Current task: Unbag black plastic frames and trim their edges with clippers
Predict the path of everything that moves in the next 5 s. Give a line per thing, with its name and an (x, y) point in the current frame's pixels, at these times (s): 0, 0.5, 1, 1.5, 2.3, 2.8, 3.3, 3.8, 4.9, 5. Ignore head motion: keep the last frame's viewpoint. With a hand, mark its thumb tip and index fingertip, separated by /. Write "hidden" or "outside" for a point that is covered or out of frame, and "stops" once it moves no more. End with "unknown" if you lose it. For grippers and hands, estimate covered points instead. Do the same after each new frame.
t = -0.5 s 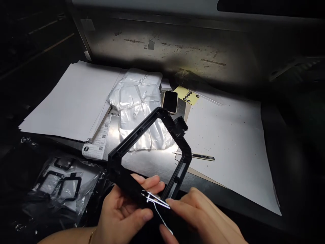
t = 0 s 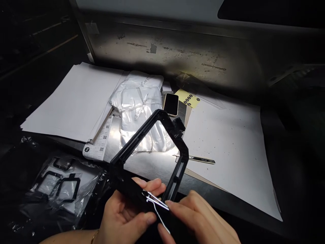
black plastic frame: (151, 163) (145, 159) (143, 165) (130, 175) (107, 192) (109, 200) (163, 216) (180, 235) (185, 222) (183, 224)
black plastic frame: hidden outside outside outside (206, 133) stops
metal clippers: hidden (164, 202) (209, 155) stops
clear plastic bag: hidden hidden hidden hidden hidden (142, 130) (168, 194) (201, 213) (210, 223) (215, 221)
left hand: (152, 212)/(145, 187) (147, 198)/(142, 183) (134, 192)/(147, 188) unknown

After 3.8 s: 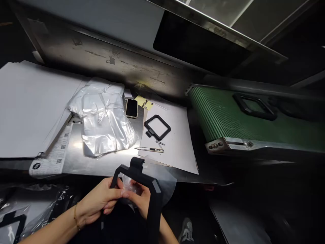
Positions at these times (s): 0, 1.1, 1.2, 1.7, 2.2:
black plastic frame: (136, 203) (141, 195) (140, 197) (140, 210) (131, 212)
clear plastic bag: (150, 183) (158, 189) (161, 187) (158, 189) (163, 225)
left hand: (128, 188)/(123, 190) (132, 171)/(132, 177) (131, 170)/(135, 176) (141, 183)/(136, 189) (143, 183)/(136, 198)
right hand: (126, 193)/(129, 187) (179, 189)/(177, 201) (184, 187)/(179, 199) (164, 216)/(164, 216) (148, 221)/(140, 209)

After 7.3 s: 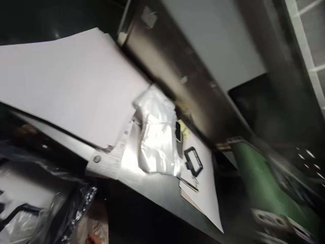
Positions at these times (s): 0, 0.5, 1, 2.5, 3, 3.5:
black plastic frame: (193, 161) (198, 163) (200, 170) (184, 208) (199, 218) (202, 220)

